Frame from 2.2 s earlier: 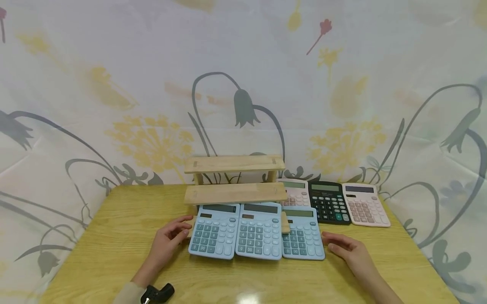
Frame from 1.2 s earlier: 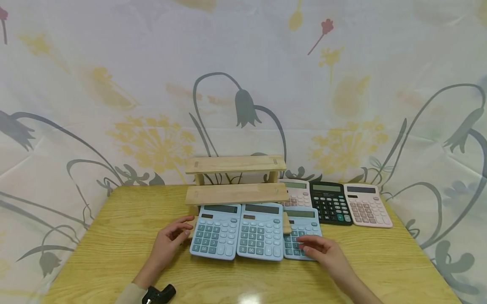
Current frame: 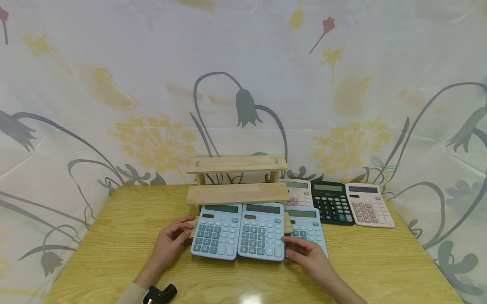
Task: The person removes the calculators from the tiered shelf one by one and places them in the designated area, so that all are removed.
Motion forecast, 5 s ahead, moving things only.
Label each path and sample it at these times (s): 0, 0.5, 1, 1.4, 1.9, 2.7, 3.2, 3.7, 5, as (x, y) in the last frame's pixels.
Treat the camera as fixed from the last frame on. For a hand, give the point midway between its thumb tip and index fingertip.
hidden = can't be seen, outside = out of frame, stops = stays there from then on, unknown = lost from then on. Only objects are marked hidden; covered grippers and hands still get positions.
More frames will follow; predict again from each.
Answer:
light blue calculator: (262, 231) (262, 231) (262, 230) (263, 230) (264, 231) (267, 233) (276, 235) (284, 236) (309, 239)
right hand: (284, 243) (281, 243) (282, 241) (283, 240) (284, 240) (287, 242) (296, 243) (305, 245) (330, 246)

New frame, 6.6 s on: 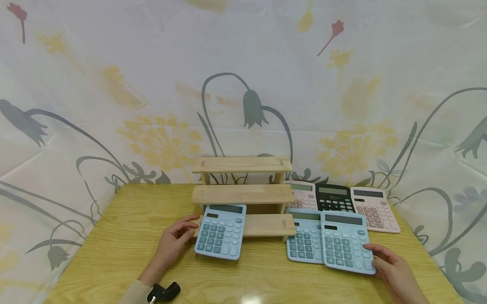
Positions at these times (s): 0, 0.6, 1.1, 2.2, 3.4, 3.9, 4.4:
light blue calculator: (346, 241) (354, 241) (356, 242) (352, 241) stops
right hand: (364, 249) (372, 248) (374, 249) (372, 248) (374, 247) (371, 247) (369, 246)

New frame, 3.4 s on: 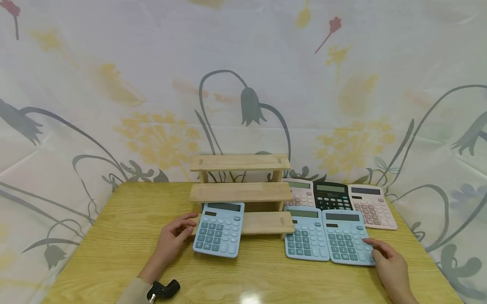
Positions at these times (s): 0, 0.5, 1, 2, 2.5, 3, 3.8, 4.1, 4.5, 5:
right hand: (372, 244) (369, 244) (366, 243) (369, 242) (372, 238) (354, 234) (302, 239) (282, 239) (263, 242) (249, 244)

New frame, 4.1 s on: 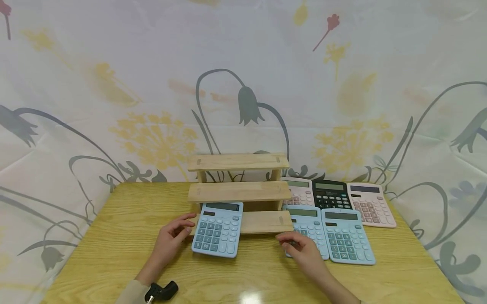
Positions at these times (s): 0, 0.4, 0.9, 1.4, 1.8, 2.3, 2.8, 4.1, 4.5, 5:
light blue calculator: (218, 229) (218, 229) (218, 229) (218, 229) (218, 229) (219, 229) (218, 229) (233, 233) (236, 234) (241, 236)
right hand: (281, 239) (262, 242) (248, 244) (240, 244) (238, 242) (238, 240) (237, 239) (253, 240) (256, 240) (262, 241)

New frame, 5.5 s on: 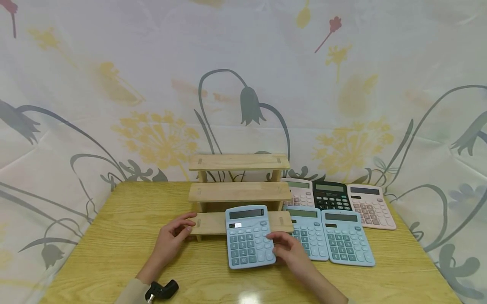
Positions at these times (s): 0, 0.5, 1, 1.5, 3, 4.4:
light blue calculator: (250, 237) (261, 241) (270, 248) (287, 247) (349, 233) (396, 234)
right hand: (271, 240) (283, 244) (292, 248) (309, 248) (370, 240) (420, 241)

